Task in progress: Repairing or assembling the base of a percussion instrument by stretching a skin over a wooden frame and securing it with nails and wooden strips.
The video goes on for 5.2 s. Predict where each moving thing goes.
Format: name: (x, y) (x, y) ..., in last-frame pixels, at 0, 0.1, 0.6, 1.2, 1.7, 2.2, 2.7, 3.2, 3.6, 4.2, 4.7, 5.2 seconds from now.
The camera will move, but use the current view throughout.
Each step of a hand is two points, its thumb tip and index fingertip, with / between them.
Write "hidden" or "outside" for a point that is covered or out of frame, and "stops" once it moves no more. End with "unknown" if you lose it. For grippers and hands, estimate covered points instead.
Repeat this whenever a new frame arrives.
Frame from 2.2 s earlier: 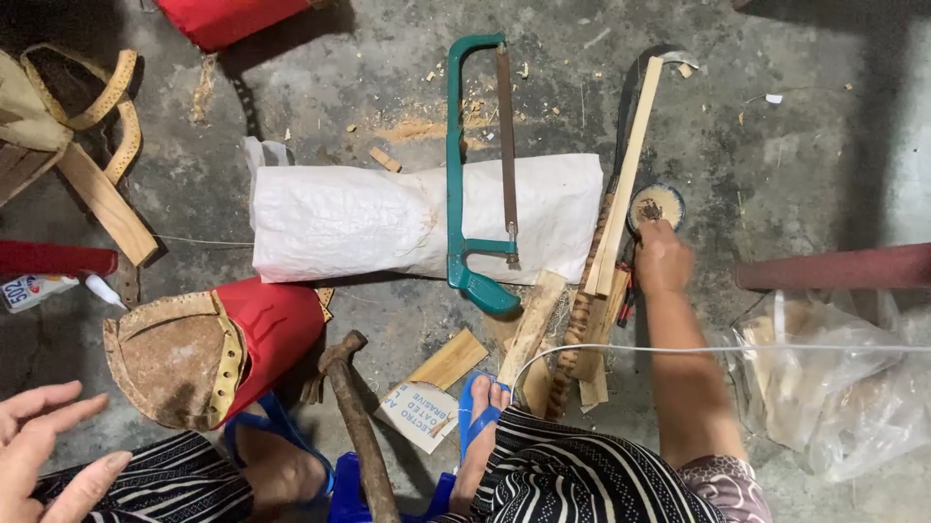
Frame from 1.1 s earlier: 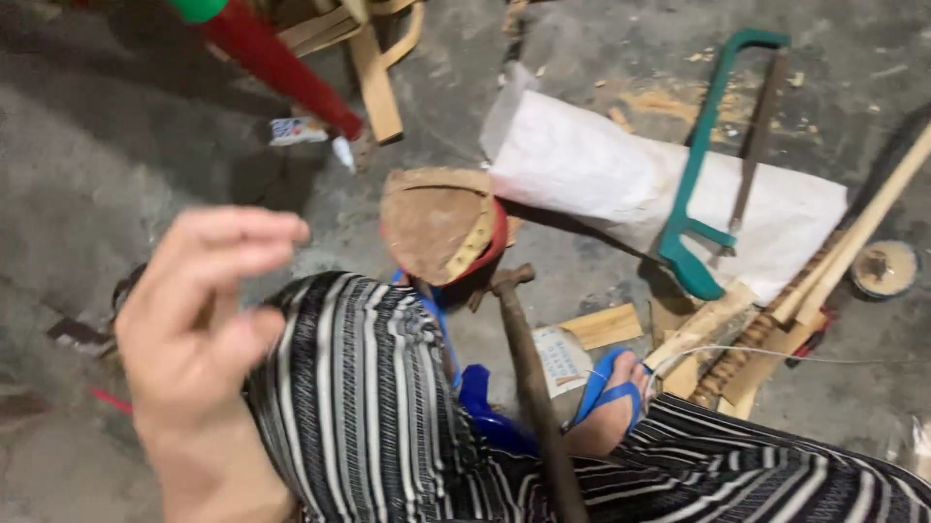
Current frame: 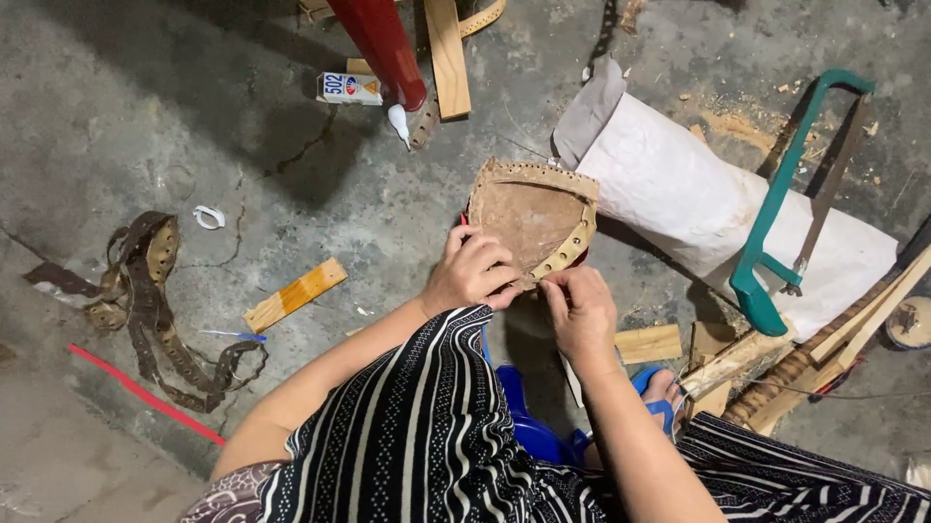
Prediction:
small red drum with hide head: (531, 225) (530, 226) (527, 225) (528, 223) (528, 221) (524, 223) (527, 223) (530, 217) (526, 219) (522, 220) (492, 203) (525, 186)
claw hammer with wooden handle: (575, 368) (575, 368) (575, 368) (575, 368) (575, 368) (575, 368) (586, 381) (690, 347) (627, 359) (648, 350) (568, 258) (622, 280)
left hand: (524, 281)/(513, 274) (527, 285)/(514, 273) (520, 281)/(513, 276) (520, 280)/(509, 279) (523, 281)/(510, 283) (519, 279)/(510, 283) (521, 281)/(512, 286) (519, 284)/(515, 282) (515, 286)/(512, 283) (520, 281)/(511, 283) (505, 265)/(496, 267) (529, 248)/(520, 250)
right hand: (542, 281)/(548, 283) (539, 282)/(544, 285) (531, 282)/(541, 293) (518, 293)/(532, 298) (520, 289)/(550, 296) (574, 237)/(584, 236) (559, 349)/(577, 334) (674, 332)/(660, 295) (595, 329)/(635, 296) (610, 319)/(638, 301) (554, 202)/(569, 184) (630, 235)/(647, 212)

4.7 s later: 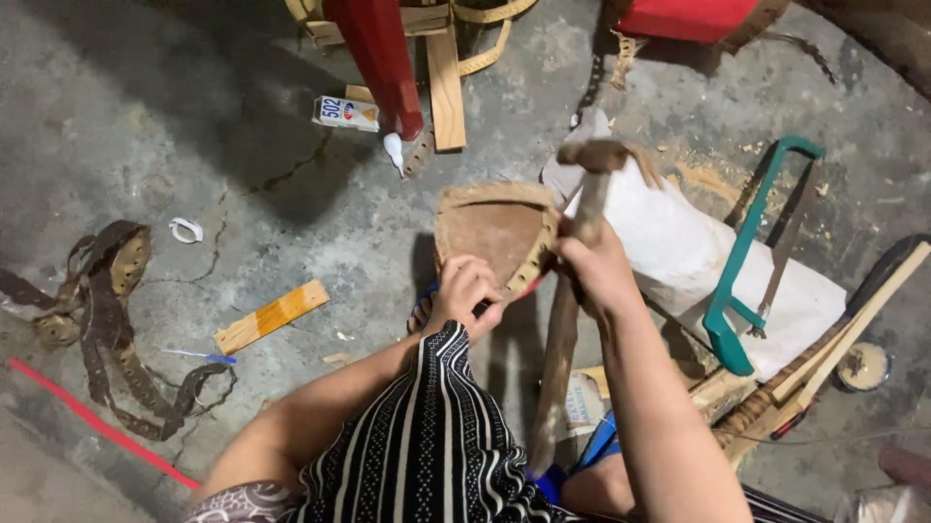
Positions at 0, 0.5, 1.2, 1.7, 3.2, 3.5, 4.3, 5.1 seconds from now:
small red drum with hide head: (496, 240) (528, 227) (520, 216) stops
claw hammer with wooden handle: (569, 298) (616, 322) (605, 383) (599, 388) (596, 398) (607, 395) (586, 395) (577, 398)
left hand: (502, 299)/(493, 301) (527, 285)/(518, 286) (520, 276)/(508, 278) (526, 277)/(508, 278) (517, 282)/(511, 281) (513, 279)/(510, 284) (513, 283)/(506, 283) (519, 287)/(505, 286)
right hand: (552, 243)/(564, 227) (618, 279)/(633, 259) (553, 339)/(583, 328) (543, 345)/(579, 344) (560, 361)/(589, 362) (577, 357)/(597, 353) (549, 357)/(580, 356) (541, 362)/(569, 356)

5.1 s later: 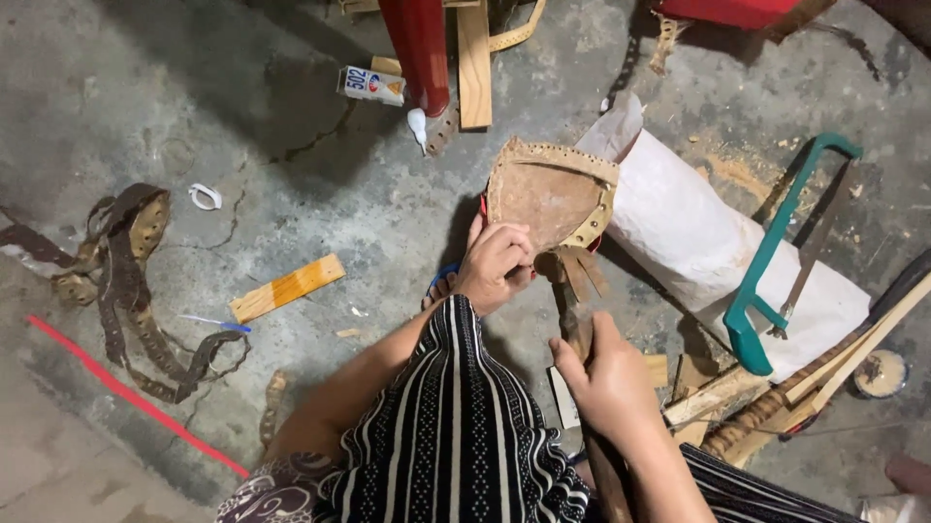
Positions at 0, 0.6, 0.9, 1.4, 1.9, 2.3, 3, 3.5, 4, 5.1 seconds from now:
small red drum with hide head: (550, 198) (550, 194) (548, 196) (553, 212) (556, 210) (556, 210) (556, 210) (545, 223) (515, 239) (512, 231)
claw hammer with wooden handle: (592, 385) (598, 387) (595, 381) (631, 407) (611, 409) (607, 410) (599, 413) stops
left hand: (541, 269)/(526, 268) (535, 268)/(526, 266) (524, 263)/(523, 263) (495, 236)/(490, 245) (486, 253)/(488, 251) (542, 290)/(540, 287) (468, 185)/(458, 158) (497, 183)/(492, 166) (437, 199)/(454, 206) (459, 202)/(475, 232)
right hand: (559, 347)/(587, 342) (562, 350)/(593, 352) (562, 344)/(593, 345) (612, 341)/(635, 342) (588, 323)/(612, 306) (559, 301)/(558, 280) (629, 264)/(621, 270) (596, 252)/(593, 261) (595, 260)/(591, 264) (605, 230)/(602, 236)

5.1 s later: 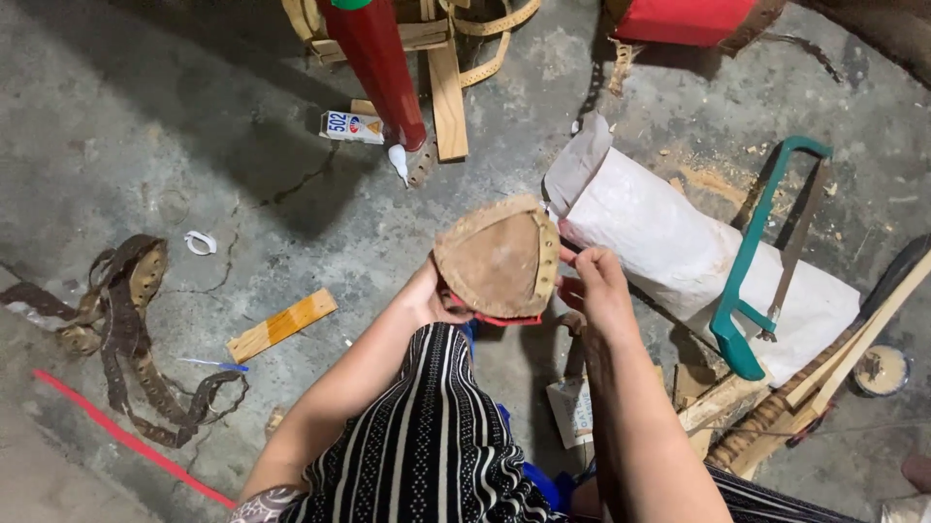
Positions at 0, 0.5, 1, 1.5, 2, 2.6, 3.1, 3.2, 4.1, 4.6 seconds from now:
small red drum with hide head: (498, 261) (503, 246) (488, 242) (474, 253) stops
long split bamboo strip: (867, 333) (867, 333) (867, 333) (867, 333) (867, 333) (867, 333) outside outside (907, 346) (906, 434)
left hand: (444, 238)/(465, 264) (482, 217)/(479, 191) (470, 217)/(462, 183) (352, 285)/(353, 242) (476, 450)/(527, 404) (480, 407)/(522, 356) (706, 459)/(751, 415) (736, 468)/(786, 413) (872, 414)/(847, 381) outside
right hand: (581, 255)/(579, 261) (605, 263)/(603, 265) (603, 282)/(602, 284) outside outside (807, 511)/(852, 514) outside outside unknown

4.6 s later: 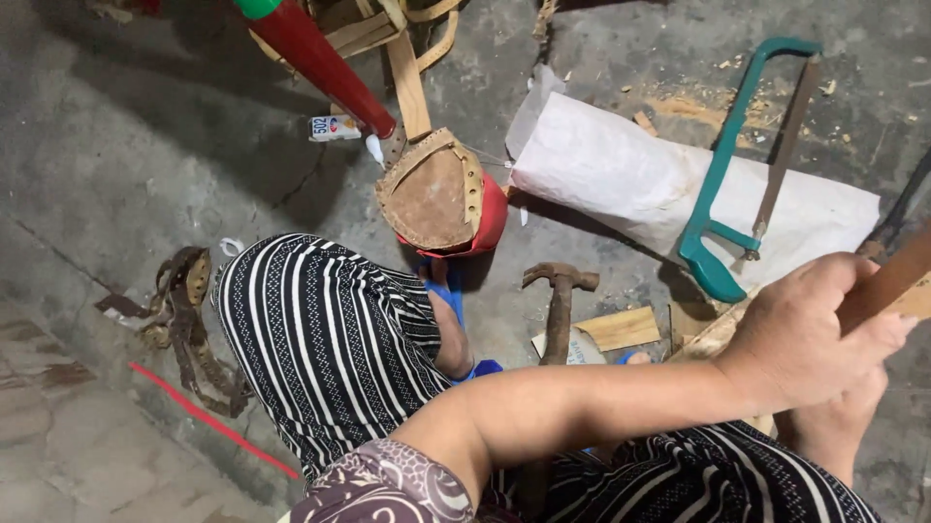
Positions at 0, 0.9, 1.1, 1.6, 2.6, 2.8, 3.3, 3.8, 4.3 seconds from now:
long split bamboo strip: (887, 288) (785, 308) (777, 310) (784, 311) (641, 190) (647, 189) (663, 241) (747, 290) (744, 294)
left hand: (892, 322)/(871, 295) (739, 314)/(742, 312) (738, 311)/(741, 314) (731, 314)/(731, 314) (716, 296)/(700, 286) (715, 300)/(715, 299) (692, 295)/(696, 301) (737, 316)/(746, 330) (723, 315)/(741, 330)

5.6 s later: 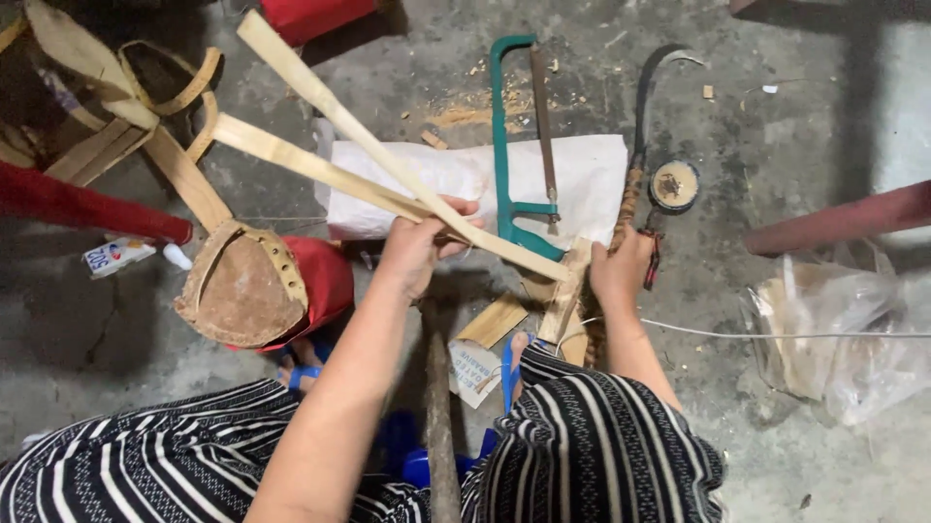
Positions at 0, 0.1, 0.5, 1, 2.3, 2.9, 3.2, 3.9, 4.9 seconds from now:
long split bamboo strip: (393, 189) (376, 182) (320, 191) (390, 182) (378, 180) (393, 192) (408, 174) (463, 145) (428, 173)
sickle with long ringed handle: (628, 203) (627, 204) (627, 217) (667, 191) (507, 273) (488, 287) (493, 282) (500, 288) (481, 289)
left hand: (459, 215)/(464, 207) (444, 214)/(450, 208) (399, 215)/(406, 212) (391, 184)/(390, 187) (379, 197)/(377, 192) (391, 206)/(390, 190) (401, 186)/(400, 175) (445, 180)/(428, 170) (389, 179)/(397, 177)
right hand: (601, 244)/(622, 230) (604, 253)/(621, 243) (602, 265)/(628, 259) (612, 244)/(622, 235) (540, 342)/(544, 332) (512, 344)/(529, 347) (518, 341)/(533, 341) (511, 341)/(530, 337) (504, 342)/(507, 348)

